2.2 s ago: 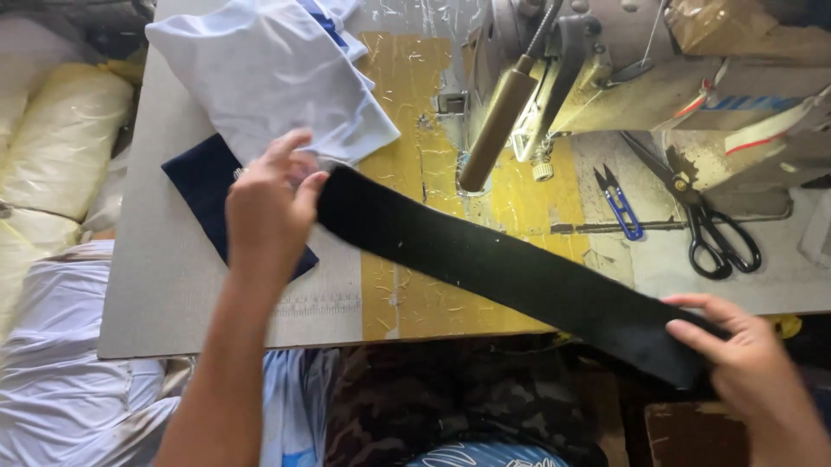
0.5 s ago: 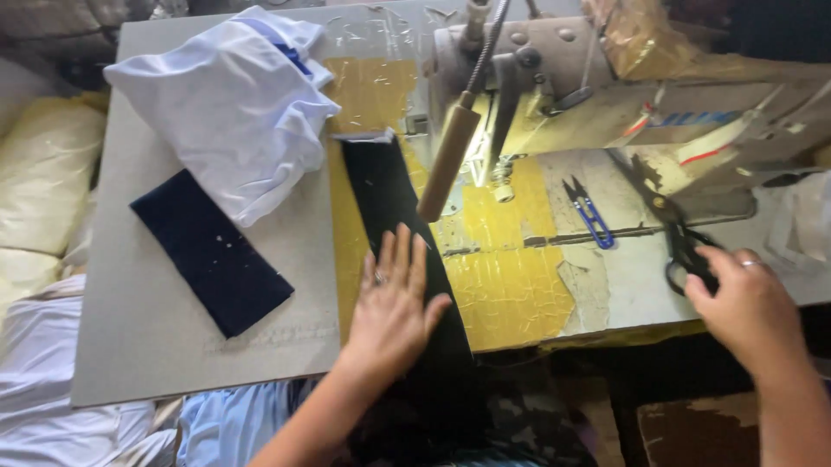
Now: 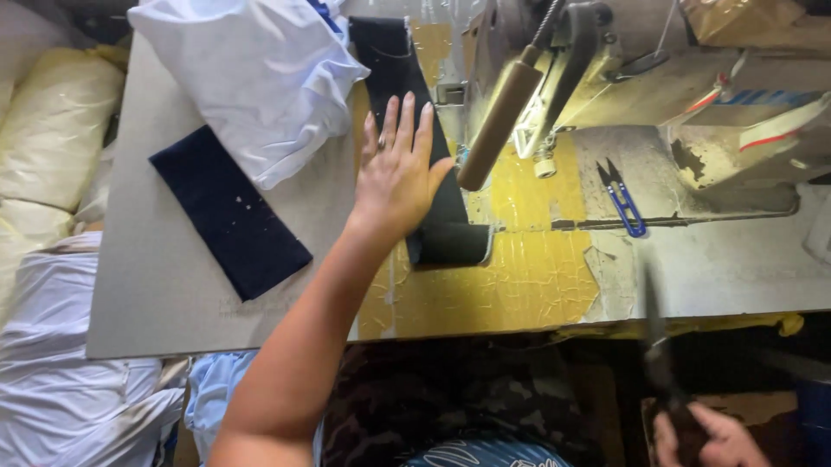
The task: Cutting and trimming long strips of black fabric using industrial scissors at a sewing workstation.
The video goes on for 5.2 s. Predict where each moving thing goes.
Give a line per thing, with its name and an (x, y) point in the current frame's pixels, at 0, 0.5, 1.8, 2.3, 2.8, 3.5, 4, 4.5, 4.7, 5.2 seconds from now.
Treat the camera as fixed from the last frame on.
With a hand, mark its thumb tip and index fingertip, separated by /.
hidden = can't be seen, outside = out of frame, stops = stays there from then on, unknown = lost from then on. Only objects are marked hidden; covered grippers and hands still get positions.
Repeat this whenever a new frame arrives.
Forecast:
long black fabric strip: (418, 162) (426, 182) (431, 182) (432, 196) (436, 187) (436, 188) (430, 192) (451, 260) (449, 256) (451, 249)
large black tailor scissors: (660, 363) hidden (568, 406) (566, 405) (552, 386) (553, 387) (649, 340) (620, 248) (622, 248) (627, 267)
left hand: (453, 169)/(431, 115) (467, 325)/(483, 314) (440, 279)/(441, 256) (484, 326)/(497, 321) (493, 336)/(508, 327) (497, 335)/(511, 321) (479, 341)/(498, 331) (439, 218)/(446, 221) (418, 144)/(425, 108) (467, 197)/(446, 147)

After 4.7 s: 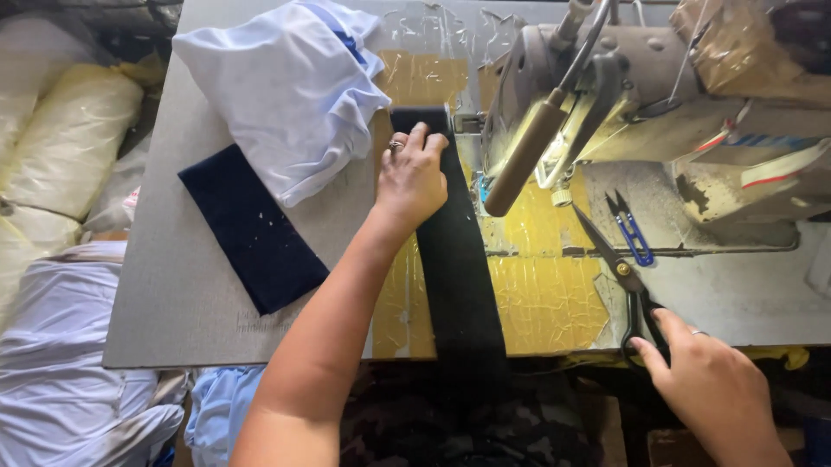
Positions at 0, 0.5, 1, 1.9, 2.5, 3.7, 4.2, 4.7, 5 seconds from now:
long black fabric strip: (458, 279) (460, 272) (430, 183) (433, 209) (438, 212) (440, 226) (445, 234) (448, 240) (450, 242)
large black tailor scissors: (627, 276) (634, 295) (607, 335) (553, 414) (553, 416) (554, 418) (546, 405) stops
left hand: (431, 171)/(439, 138) (478, 222)/(458, 174) (498, 286)/(469, 219) (488, 351)/(498, 349) (491, 352)/(500, 346) (492, 366)/(504, 363) (506, 383)/(512, 383) (513, 390)/(520, 390) (518, 398)/(524, 398)
right hand: (638, 348)/(662, 320) (632, 368)/(662, 343) unknown

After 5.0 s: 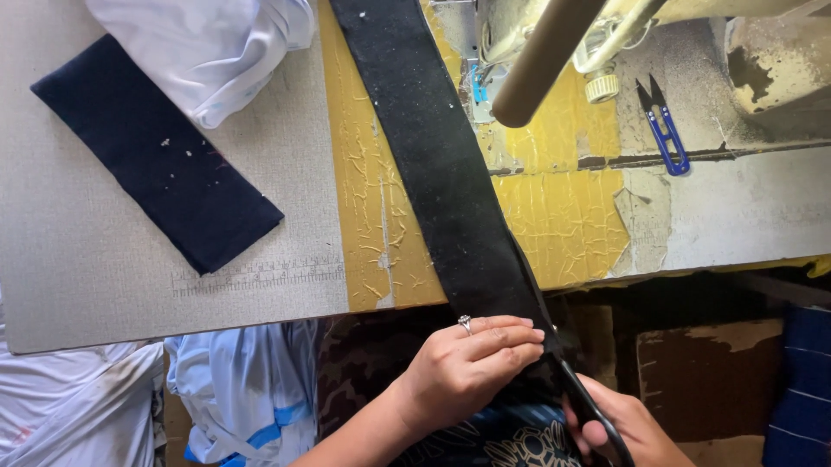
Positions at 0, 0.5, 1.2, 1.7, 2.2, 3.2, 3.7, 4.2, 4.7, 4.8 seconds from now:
long black fabric strip: (439, 162) (441, 161) (440, 163) (443, 170) (452, 180) (454, 192) (452, 196) (463, 217) stops
large black tailor scissors: (556, 344) (551, 344) (556, 345) (557, 345) (557, 336) (545, 314) (548, 317) (546, 315) stops
left hand: (531, 355)/(537, 352) (543, 357)/(534, 310) (504, 349)/(506, 347) (514, 361)/(510, 356) (520, 380)/(520, 371) (501, 288)/(467, 216) (507, 299)/(472, 226) (513, 321)/(480, 247) (515, 327)/(485, 255) (516, 329)/(486, 256)
right hand: (589, 422)/(571, 426) (572, 421)/(579, 441) (600, 424)/(583, 435) (589, 420)/(587, 438) (584, 412)/(582, 430) (561, 390)/(578, 407) (563, 395)/(581, 414) (567, 390)/(576, 408) (559, 389)/(570, 413) (560, 395)/(573, 415)

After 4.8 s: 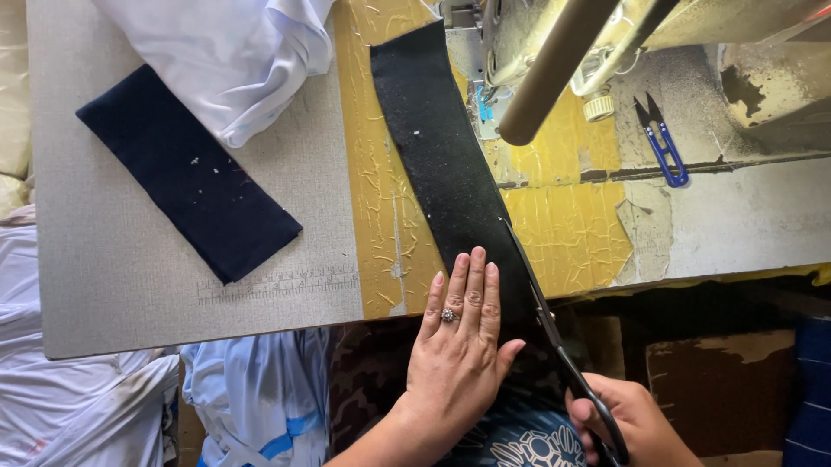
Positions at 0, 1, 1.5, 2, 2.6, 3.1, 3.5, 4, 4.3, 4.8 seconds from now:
long black fabric strip: (473, 236) (485, 260) (487, 267) (491, 272) (496, 290) (496, 290) (492, 299) (483, 319) (498, 332) (497, 333)
left hand: (525, 339)/(495, 268) (516, 292)/(486, 222) (517, 299)/(487, 227) (521, 309)/(492, 239) (527, 331)/(502, 259) (525, 327)/(502, 259) (468, 215)/(414, 203) (493, 252)/(469, 183) (509, 275)/(460, 190) (507, 281)/(446, 195)
right hand: (570, 406)/(583, 427) (578, 413)/(586, 433) (581, 417)/(594, 441) (567, 398)/(584, 424) (567, 394)/(587, 412) (566, 389)/(587, 413) (563, 391)/(575, 410) (561, 410)/(573, 410) (572, 411)/(574, 409) (564, 415)/(573, 419)

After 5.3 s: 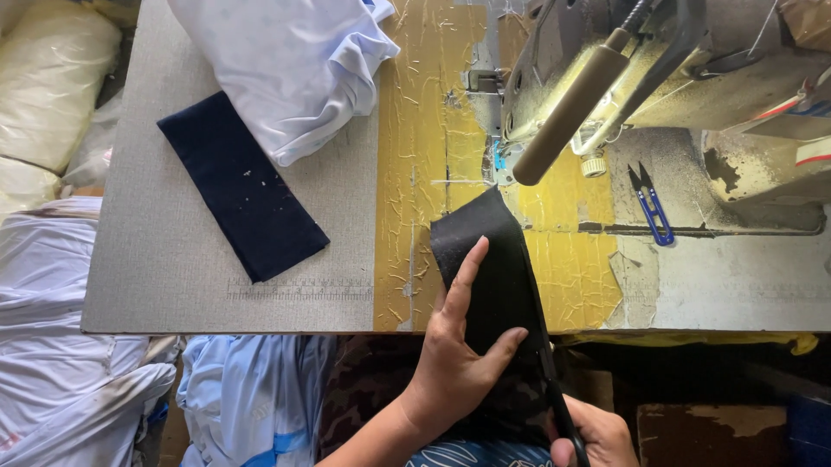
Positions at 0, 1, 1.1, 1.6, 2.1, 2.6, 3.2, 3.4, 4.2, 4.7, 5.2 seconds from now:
long black fabric strip: (509, 370) (505, 369) (514, 383) (514, 384) (518, 387) (506, 381) (506, 379) (521, 388) (524, 392) (525, 392) (530, 395)
left hand: (523, 331)/(480, 248) (503, 334)/(460, 248) (513, 345)/(473, 261) (520, 356)/(480, 277) (519, 364)/(478, 282) (514, 346)/(485, 275) (503, 338)/(461, 267) (517, 352)/(477, 286) (519, 357)/(482, 294) (523, 362)/(485, 299) (527, 368)/(489, 304)
right hand: (555, 442)/(566, 450) (551, 443)/(559, 460) (569, 447)/(552, 448) (568, 453)/(560, 460) (571, 450)/(545, 452) (557, 455)/(558, 464) (547, 443)/(544, 456) (569, 449)/(539, 440) (564, 442)/(550, 457) (556, 444)/(561, 460) (560, 445)/(562, 459)

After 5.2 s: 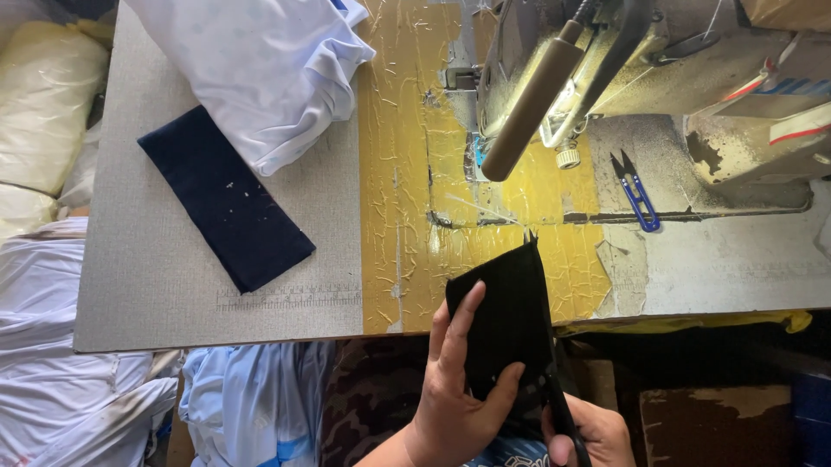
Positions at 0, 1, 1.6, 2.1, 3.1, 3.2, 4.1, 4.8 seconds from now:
long black fabric strip: (519, 392) (443, 349) (429, 301) (532, 395) (523, 358) (521, 357) (456, 344) (425, 296)
large black tailor scissors: (551, 357) (637, 232) stops
left hand: (517, 364)/(474, 303) (436, 346)/(418, 265) (288, 170)/(269, 136) (517, 416)/(481, 370) (490, 342)/(472, 320) (485, 336)/(466, 321) (436, 305)/(432, 298) (432, 274)/(445, 250)
right hand: (554, 440)/(559, 453) (478, 377)/(483, 312) (556, 395)/(545, 339) (586, 344)/(570, 331) (567, 341)/(613, 329) (569, 340)/(612, 306) (494, 339)/(509, 314) (472, 326)/(477, 305)

